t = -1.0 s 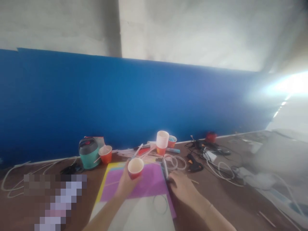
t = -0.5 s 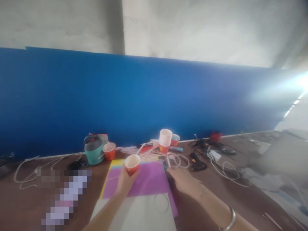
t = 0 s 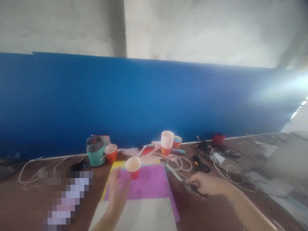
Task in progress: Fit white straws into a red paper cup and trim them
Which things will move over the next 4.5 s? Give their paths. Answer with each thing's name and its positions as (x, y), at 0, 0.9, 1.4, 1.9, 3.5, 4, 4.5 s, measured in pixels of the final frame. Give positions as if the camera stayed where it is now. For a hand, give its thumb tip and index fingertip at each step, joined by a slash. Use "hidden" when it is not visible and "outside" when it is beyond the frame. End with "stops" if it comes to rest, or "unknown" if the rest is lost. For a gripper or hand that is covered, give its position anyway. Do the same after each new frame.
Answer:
red paper cup: (133, 167) (133, 167) (136, 159) (166, 128) (209, 158) (178, 142) (173, 135)
black-handled scissors: (186, 183) (159, 176) (162, 175) (162, 177) hidden (164, 182) (163, 181)
white paper sheet with drawn circle: (137, 216) (132, 207) (147, 204) stops
left hand: (130, 179)/(123, 170) (142, 183)/(138, 181) (137, 162)/(137, 159) (165, 131)/(165, 128) (203, 161)/(205, 158) (176, 149)/(176, 139) (174, 141)/(174, 135)
right hand: (202, 193)/(189, 187) (153, 180)/(154, 172) (158, 187)/(156, 177) (163, 191)/(159, 179) unknown

